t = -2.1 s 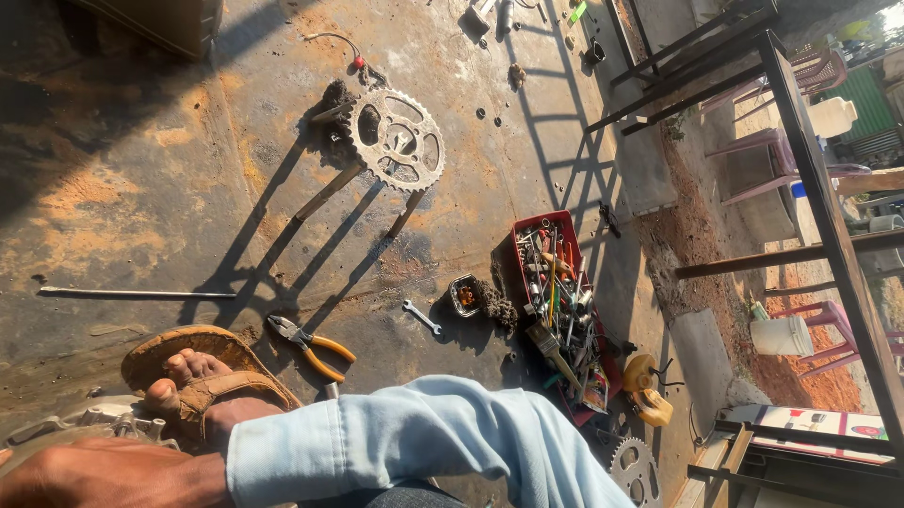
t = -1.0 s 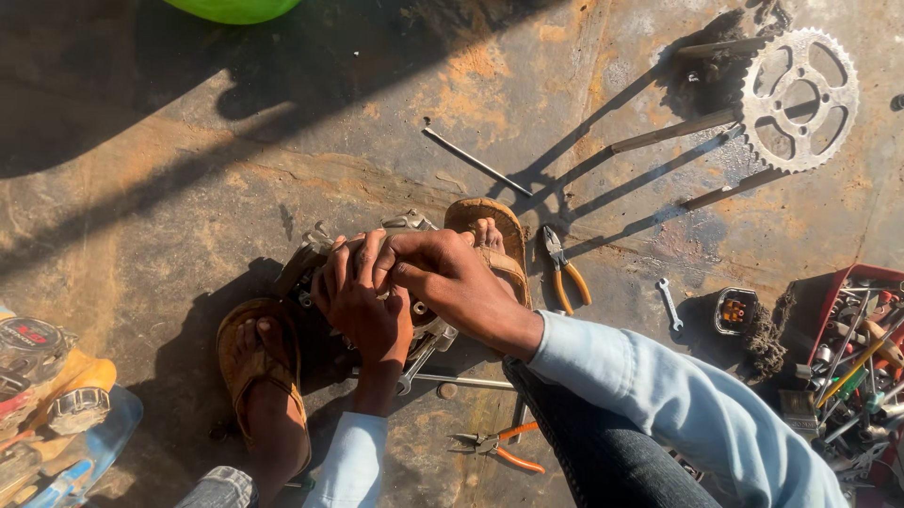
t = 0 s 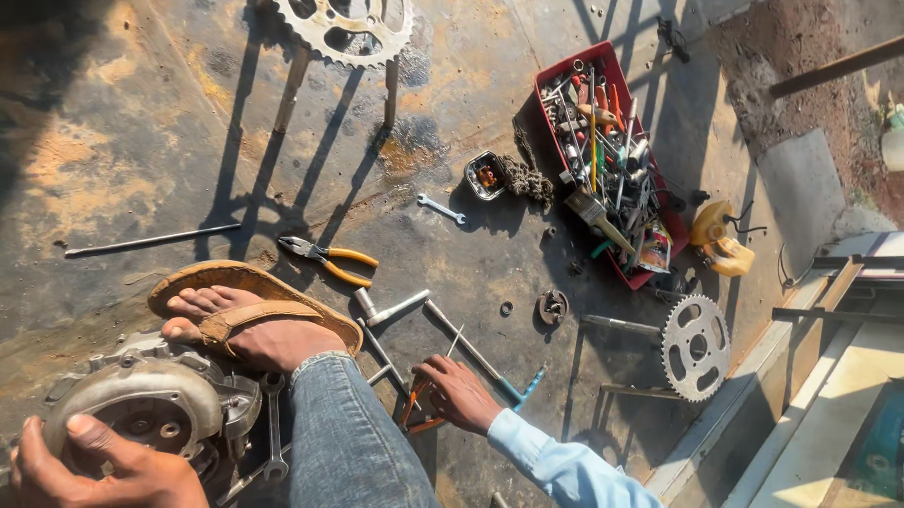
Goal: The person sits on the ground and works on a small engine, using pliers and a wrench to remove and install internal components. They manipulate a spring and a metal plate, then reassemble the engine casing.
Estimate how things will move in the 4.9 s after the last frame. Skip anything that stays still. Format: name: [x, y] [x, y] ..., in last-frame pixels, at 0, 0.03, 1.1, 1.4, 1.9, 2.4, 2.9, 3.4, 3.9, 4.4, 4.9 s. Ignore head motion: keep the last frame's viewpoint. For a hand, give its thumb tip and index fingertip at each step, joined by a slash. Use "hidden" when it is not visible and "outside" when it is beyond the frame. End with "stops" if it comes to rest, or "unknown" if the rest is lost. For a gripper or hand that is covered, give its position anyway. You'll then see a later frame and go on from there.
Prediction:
small metal engine: [148, 416] [145, 416] [135, 434] stops
round clutch assembly with spring: [552, 306] [552, 306] [459, 270] [207, 291] outside [83, 460] [98, 454] [66, 479] [100, 495] [118, 461] [116, 459]
small orange-handled screwdriver: [439, 365] [440, 368] [452, 379] stops
left hand: [88, 435]/[46, 429] [87, 437]/[44, 429] [292, 318]/[271, 283] [220, 315]/[196, 280] [40, 467]/[56, 418] [85, 501]/[70, 459] [115, 489]/[87, 467] [137, 446]/[122, 420] outside/[76, 475] [117, 473]/[94, 439] [126, 484]/[97, 445]
right hand: [438, 392]/[422, 366] [442, 392]/[428, 364] [451, 301]/[471, 231] [251, 330]/[211, 221] [98, 463]/[44, 360] [205, 401]/[163, 385] [203, 390]/[169, 380] [47, 481]/[27, 447] [178, 455]/[159, 421] [188, 430]/[173, 389] [189, 438]/[168, 392]

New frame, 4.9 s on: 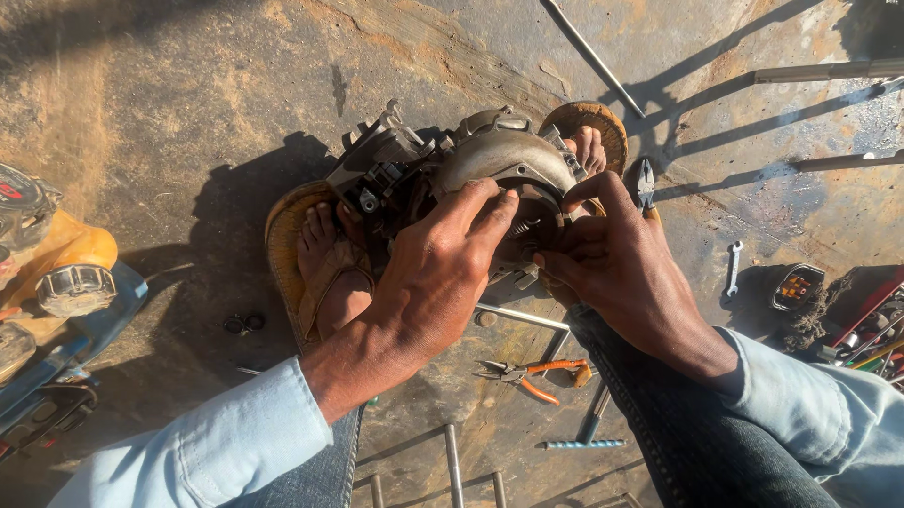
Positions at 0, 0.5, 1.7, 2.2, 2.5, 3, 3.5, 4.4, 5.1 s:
small metal engine: [455, 190] [455, 190] [455, 190] [463, 182] [469, 180] stops
round clutch assembly with spring: [525, 226] [517, 220] [523, 219] [534, 208] [540, 199] [541, 199] [541, 205] stops
left hand: [475, 240]/[507, 190] [477, 237]/[500, 189] [495, 238]/[510, 188] [507, 228]/[525, 183] [514, 220]/[531, 176] [516, 217]/[536, 176] [524, 212]/[541, 176] [540, 212]/[544, 173] [552, 213]/[541, 184]
right hand: [543, 258]/[567, 203] [533, 257]/[560, 210] [540, 295]/[531, 259] [547, 286]/[532, 250] [571, 259]/[540, 236] [567, 280]/[543, 247] [542, 269]/[551, 243] [539, 255]/[564, 232] [553, 273]/[549, 233]

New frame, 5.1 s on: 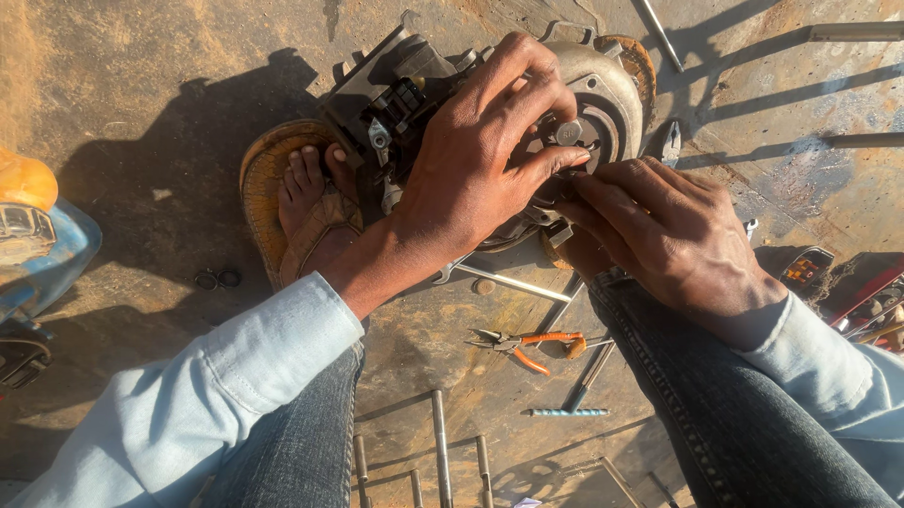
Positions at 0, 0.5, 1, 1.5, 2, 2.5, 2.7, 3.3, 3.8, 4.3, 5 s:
round clutch assembly with spring: [568, 148] [565, 151] [570, 150] [570, 149] [573, 144] [576, 145] [580, 143] [580, 146] [585, 137] [584, 129] [590, 128]
left hand: [577, 158]/[571, 118] [578, 163]/[590, 108] [565, 161]/[594, 103] [572, 159]/[592, 107] [583, 157]/[586, 96] [593, 156]/[589, 91] [586, 140]/[582, 112] [587, 138]/[572, 115] [590, 130]/[599, 84] [555, 178]/[566, 76] [564, 192]/[563, 97]
right hand: [569, 231]/[571, 182] [560, 219]/[595, 182] [568, 203]/[596, 182] [576, 213]/[577, 184] [570, 215]/[584, 185] [592, 220]/[575, 184] [576, 213]/[576, 173] [582, 205]/[591, 175] [592, 204]/[596, 166] [632, 142]/[643, 99] [638, 100]/[650, 104]

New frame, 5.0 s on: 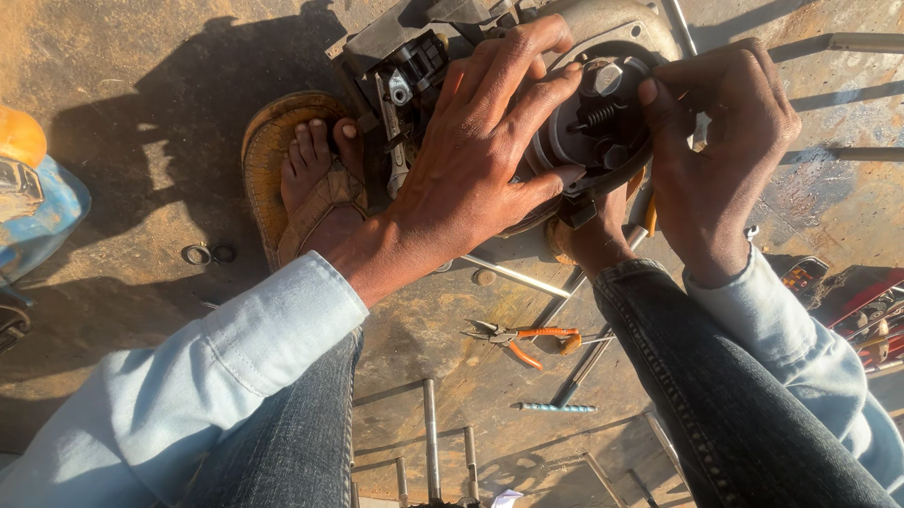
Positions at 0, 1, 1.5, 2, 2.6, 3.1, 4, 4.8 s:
small metal engine: [501, 96] [502, 96] [506, 102] [505, 102] [505, 102] [498, 114] [489, 112] [497, 111]
round clutch assembly with spring: [602, 114] [602, 117] [601, 117] [597, 117] [602, 115] [587, 121] [586, 120] [588, 127]
left hand: [570, 179]/[578, 78] [569, 176]/[582, 70] [608, 106]/[618, 50] [597, 92]/[610, 53] [589, 89]/[638, 39] [520, 100]/[531, 28] [559, 166]/[557, 81] [565, 164]/[563, 76]
right hand: [653, 89]/[665, 93] [655, 100]/[672, 101] [599, 167]/[616, 143] [610, 180]/[607, 147] [615, 143]/[648, 143] [606, 99]/[609, 65] [601, 91]/[618, 76] [616, 102]/[627, 75]

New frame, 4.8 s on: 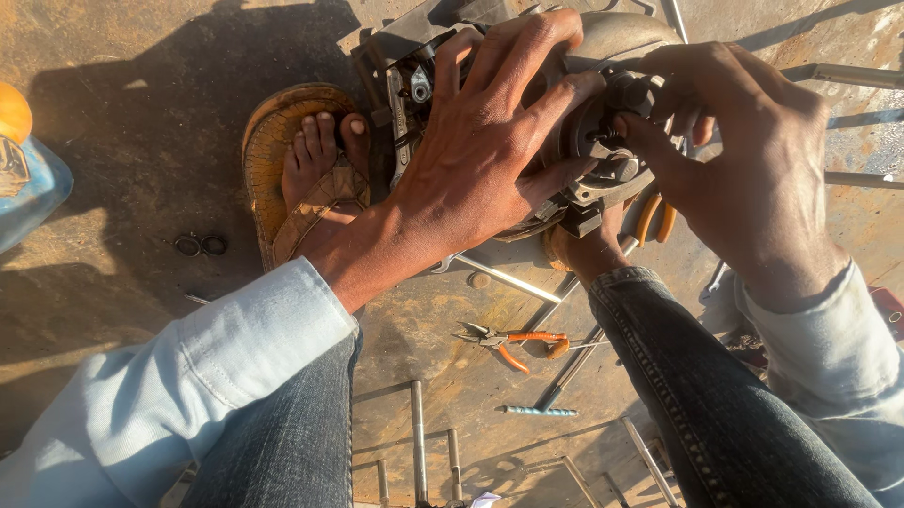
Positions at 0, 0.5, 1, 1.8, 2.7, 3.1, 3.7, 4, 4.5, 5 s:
round clutch assembly with spring: [610, 134] [618, 128] [616, 123] [617, 120] [632, 151] [619, 125] stops
large open-ended steel wrench: [444, 262] [444, 262] [444, 262] [444, 262] [510, 265] [590, 203] [722, 102] [717, 74] [720, 57] [726, 60]
left hand: [583, 169]/[589, 83] [602, 122]/[616, 64] [579, 167]/[596, 68] [584, 127]/[600, 50] [624, 92]/[656, 56] [615, 109]/[628, 69] [611, 115]/[625, 73] [606, 116]/[615, 76] stops
right hand: [641, 112]/[655, 86] [648, 108]/[652, 84] [635, 108]/[643, 70] [641, 96]/[640, 70] [577, 158]/[570, 147] [596, 161]/[574, 151] [606, 164]/[582, 170] [605, 160]/[583, 165] [679, 88]/[672, 82] [744, 74]/[740, 60]

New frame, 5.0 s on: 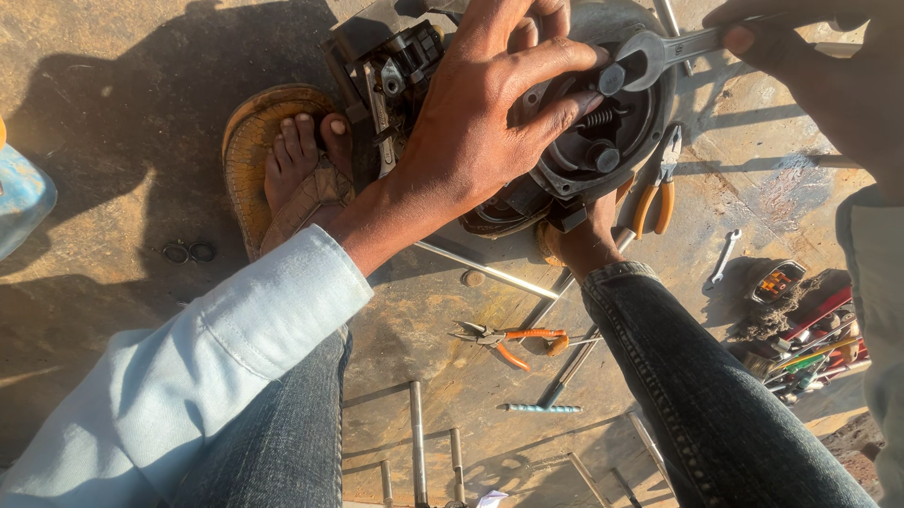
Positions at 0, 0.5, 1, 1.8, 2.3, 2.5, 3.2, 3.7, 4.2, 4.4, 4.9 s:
round clutch assembly with spring: [597, 117] [598, 117] [597, 117] [600, 119] [598, 118] [597, 121] [605, 118] [605, 118] [601, 118] [601, 117] [577, 112]
large open-ended steel wrench: [706, 41] [797, 60] [751, 12] [729, 38] [722, 51] [701, 79] [747, 178] [637, 217] [638, 240] [638, 240] hidden
left hand: [585, 108]/[591, 65] [592, 104]/[596, 55] [593, 101]/[593, 62] [593, 107]/[592, 61] [590, 106]/[593, 58] [575, 106]/[589, 68] [610, 124]/[608, 68] [610, 107]/[637, 54] [592, 96]/[622, 90] [620, 107]/[611, 60] [571, 118]/[581, 53]
right hand: [732, 56]/[728, 42] [854, 44]/[822, 63] [808, 28]/[828, 1] [743, 54]/outside [767, 68]/[865, 8] [751, 86]/[800, 61] [724, 218]/[727, 200] [551, 179]/[565, 153] [623, 189]/[623, 160] [606, 177]/[617, 151] [604, 219]/[595, 144]

